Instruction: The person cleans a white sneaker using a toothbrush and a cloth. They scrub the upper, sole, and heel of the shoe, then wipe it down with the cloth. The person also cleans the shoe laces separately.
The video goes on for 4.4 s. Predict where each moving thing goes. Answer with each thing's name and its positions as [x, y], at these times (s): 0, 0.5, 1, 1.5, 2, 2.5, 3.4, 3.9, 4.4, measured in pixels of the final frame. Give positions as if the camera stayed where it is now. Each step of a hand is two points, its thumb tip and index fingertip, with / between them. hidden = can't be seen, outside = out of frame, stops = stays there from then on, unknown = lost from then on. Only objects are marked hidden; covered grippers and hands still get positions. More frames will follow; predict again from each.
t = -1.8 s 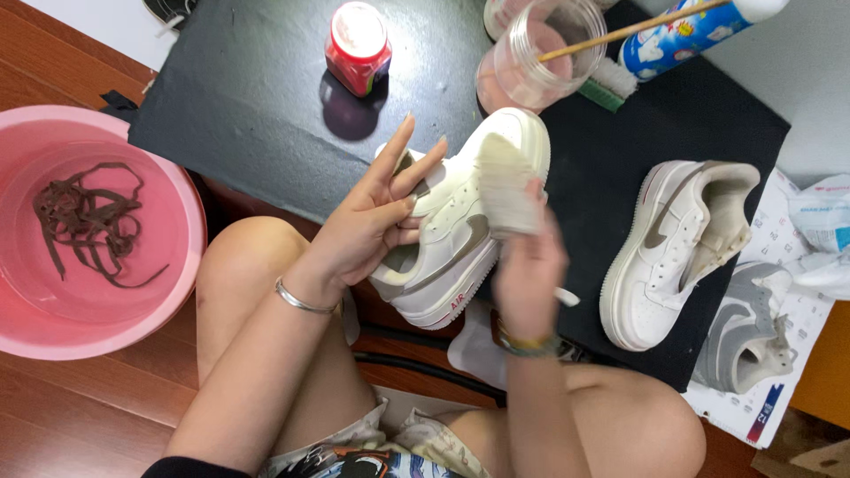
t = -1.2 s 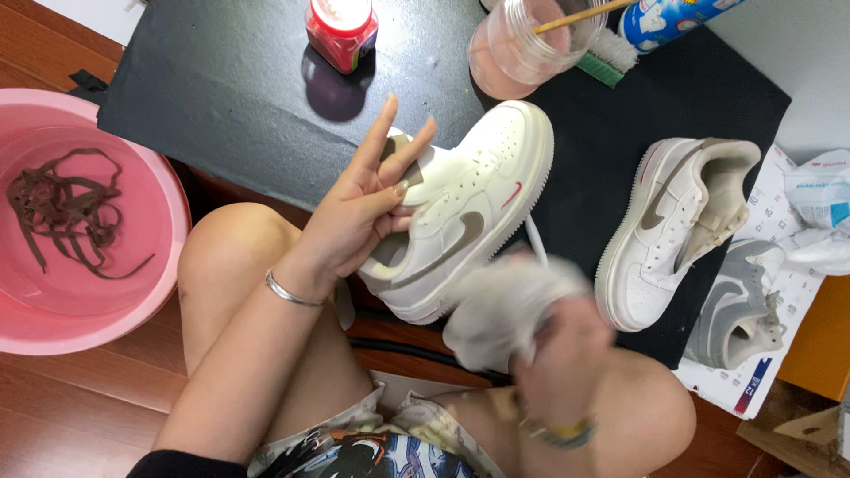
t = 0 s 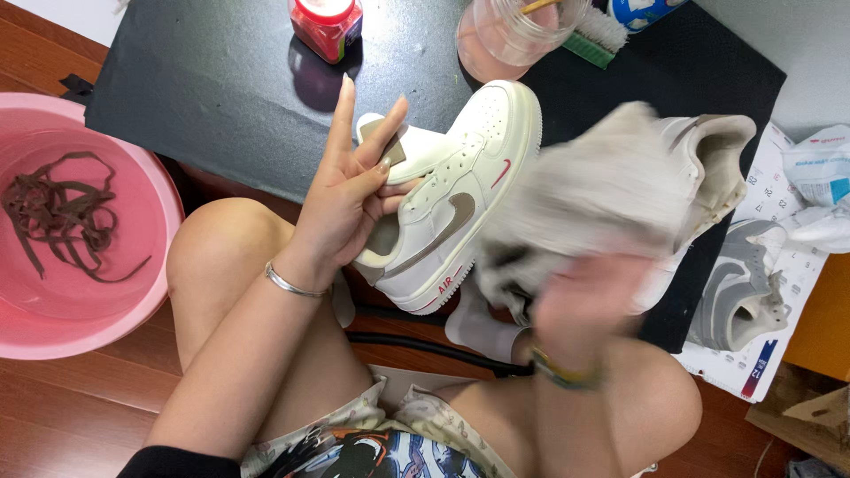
white sneaker with brown swoosh: [449, 199] [451, 209] [448, 199] [406, 144] [404, 136] [408, 142] [444, 155] [454, 164] [454, 160]
off-white cleaning cloth: [591, 206] [495, 346] [586, 140] stops
white and teal toothbrush: [525, 225] [525, 225] [525, 225] [575, 155] outside [560, 14] [536, 217] [518, 229] [500, 204]
left hand: [386, 172]/[341, 82] [394, 173]/[350, 79] [388, 164]/[345, 64] [401, 207]/[429, 90] [393, 220]/[438, 172] [360, 174]/[402, 117] [400, 179]/[440, 140] [413, 185]/[442, 157] [415, 180]/[442, 159]
right hand: [607, 226]/[630, 179] [530, 331]/[544, 304] [637, 181]/[660, 141] [582, 199]/[598, 181] [575, 25]/[561, 5] [615, 108]/[591, 71] [549, 270]/[541, 242] [501, 270]/[519, 234] [499, 257]/[512, 225]

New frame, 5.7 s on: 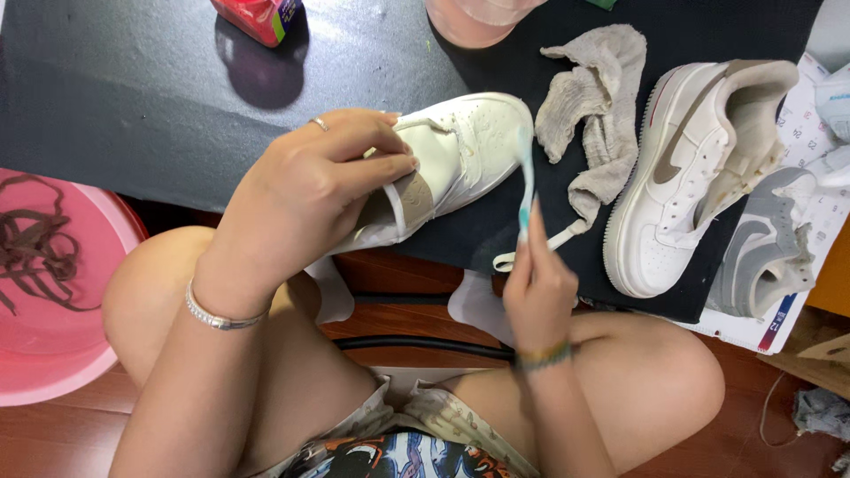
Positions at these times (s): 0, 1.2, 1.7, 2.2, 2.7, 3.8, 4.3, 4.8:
white sneaker with brown swoosh: [428, 166] [438, 173] [439, 184] [437, 164] [417, 166] [411, 161] [430, 167] [431, 172]
white and teal toothbrush: [526, 202] [486, 236] [502, 210] [485, 224] [473, 214] [510, 179] [551, 163] [530, 189]
left hand: [372, 183]/[403, 165] [380, 186]/[411, 172] [373, 196]/[410, 179] [364, 178]/[360, 147] [348, 162]/[392, 152] [354, 149]/[407, 142] [368, 145]/[413, 140] [371, 147]/[414, 136]
right hand: [523, 241]/[534, 195] [486, 279]/[498, 238] [489, 261]/[498, 218] [470, 281]/[480, 235] [465, 275]/[475, 228] [501, 234]/[503, 204] [510, 224]/[534, 182] [491, 237]/[510, 205]

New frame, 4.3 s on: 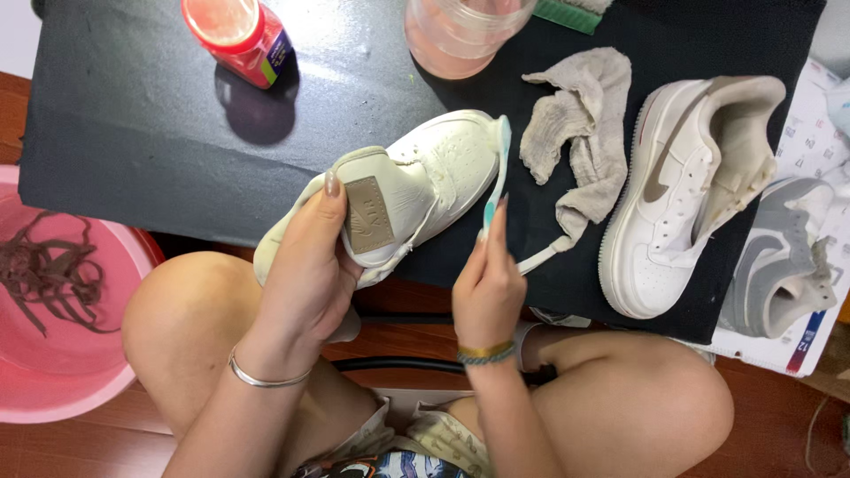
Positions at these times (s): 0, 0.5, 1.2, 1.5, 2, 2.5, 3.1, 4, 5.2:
white sneaker with brown swoosh: [392, 197] [394, 202] [387, 209] [375, 213] [378, 208] [370, 199] [378, 210] [356, 214] [350, 206]
off-white cleaning cloth: [582, 130] [582, 130] [582, 130] [570, 110] [477, 171] [462, 131] [458, 168] [448, 191] [418, 166]
white and teal toothbrush: [495, 193] [491, 211] [523, 206] [500, 238] stops
left hand: [329, 180]/[377, 172] [332, 181]/[378, 168] [344, 195]/[369, 195] [348, 186]/[367, 198] [356, 186]/[367, 203] [359, 187]/[364, 200] [359, 186]/[361, 207] [356, 203]/[342, 217] [366, 213]/[355, 224]
right hand: [483, 247]/[505, 205] [470, 259]/[489, 226] [520, 225]/[534, 183] [541, 150]/[617, 90] [512, 187]/[538, 131] [477, 140]/[470, 102] [475, 223]/[452, 216] [463, 230]/[454, 224] [433, 222]/[411, 202]

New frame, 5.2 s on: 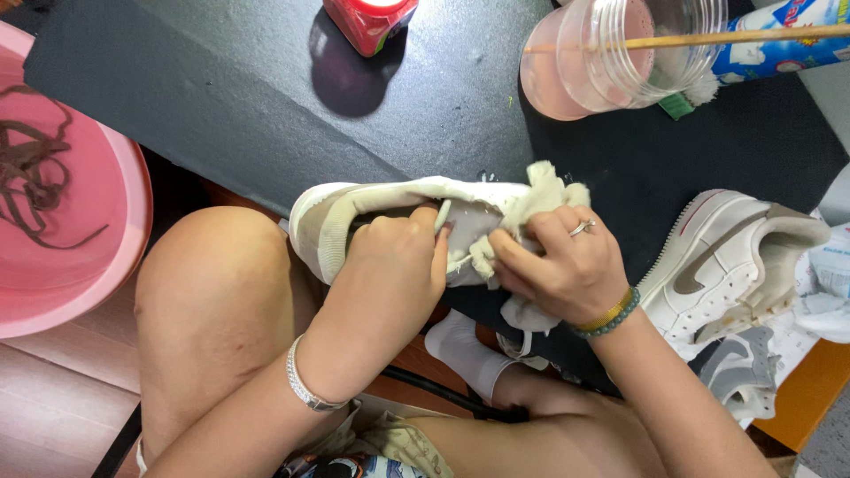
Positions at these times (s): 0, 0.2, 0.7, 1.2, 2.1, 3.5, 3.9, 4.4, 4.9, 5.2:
white sneaker with brown swoosh: [432, 223] [431, 222] [433, 218] [448, 236] [436, 230] [446, 217] [460, 221] [455, 230] [460, 244] [467, 198]
off-white cleaning cloth: [534, 212] [536, 211] [497, 218] [606, 226] [742, 322] [561, 148] [500, 264] [526, 224] [483, 313] [661, 309]
left hand: [448, 236]/[430, 243] [445, 231]/[429, 241] [449, 216]/[448, 223] [449, 219]/[459, 224] [429, 188]/[465, 206] [451, 196]/[467, 186] [453, 194]/[473, 186] [441, 199]/[459, 185] [452, 213]/[473, 203] [442, 182]/[456, 163]
right hand: [499, 258]/[491, 235] [499, 241]/[497, 219] [483, 244]/[489, 234] [616, 225]/[629, 228] outside/[848, 295] [555, 214]/[560, 150] [507, 312]/[522, 272] [500, 277]/[501, 242] [495, 354]/[503, 312] [677, 329]/[708, 299]

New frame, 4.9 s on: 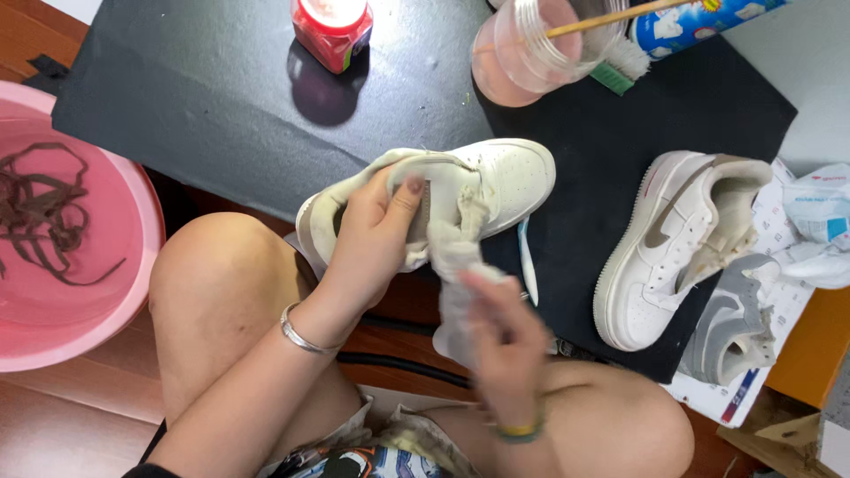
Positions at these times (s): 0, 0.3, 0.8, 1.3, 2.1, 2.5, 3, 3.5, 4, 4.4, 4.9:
white sneaker with brown swoosh: [428, 202] [424, 156] [457, 123] [380, 114] [348, 134] [374, 130] [502, 201] [428, 222] [391, 205] [413, 209] [410, 205]
off-white cleaning cloth: [460, 266] [624, 255] [596, 237] [577, 225] [418, 213] [438, 208] [685, 216] [608, 189] stops
white and teal toothbrush: [526, 259] [526, 259] [526, 259] [526, 259] [526, 259] [526, 259] [526, 259] [526, 259] [559, 202] [632, 191] [712, 11]
left hand: [416, 173]/[436, 169] [399, 140]/[413, 132] [352, 148]/[366, 122] [234, 93]/[280, 67] [199, 93]/[235, 71] [243, 88]/[283, 70] [454, 155]/[471, 143] [352, 191]/[379, 187] [355, 118]/[339, 166] [393, 127]/[394, 156] [376, 112]/[371, 148]
right hand: [476, 303]/[476, 262] [641, 269]/[664, 239] [503, 258]/[531, 259] [571, 244]/[592, 217] [442, 223]/[434, 192] [457, 235]/[433, 213] [702, 239]/[731, 217] [541, 240]/[565, 221] [525, 225]/[534, 220] [591, 225]/[587, 211] [679, 84]/[694, 55]

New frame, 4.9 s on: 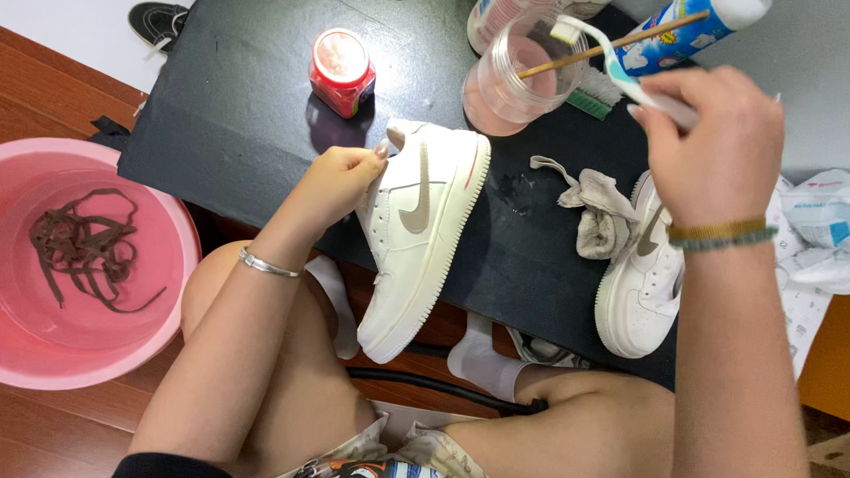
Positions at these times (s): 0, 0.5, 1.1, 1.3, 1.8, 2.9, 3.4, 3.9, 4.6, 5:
white sneaker with brown swoosh: [418, 232] [430, 235] [451, 219] [451, 217] [452, 222] [447, 223] [449, 222] [454, 223] [456, 231] [456, 232]
white and teal toothbrush: [622, 76] [511, 70] [530, 135] [553, 127] [532, 116] [436, 198] [412, 192] [448, 182] [391, 183] [444, 177]
left hand: [385, 153]/[382, 184] [410, 156]/[406, 185] [432, 138]/[433, 171] [431, 141]/[436, 171] [437, 142]/[435, 175] [433, 144]/[432, 174] [435, 143]/[433, 174] [440, 147]/[442, 175] [436, 117]/[444, 164] [453, 133]/[468, 172]
right hand: [644, 117]/[652, 93] [593, 89]/[585, 84] [645, 186]/[636, 159] [656, 182]/[653, 156] [632, 174]/[635, 160] [544, 275]/[535, 255] [523, 240]/[518, 234] [540, 236]/[537, 228] [514, 249]/[514, 245] [529, 241]/[539, 255]

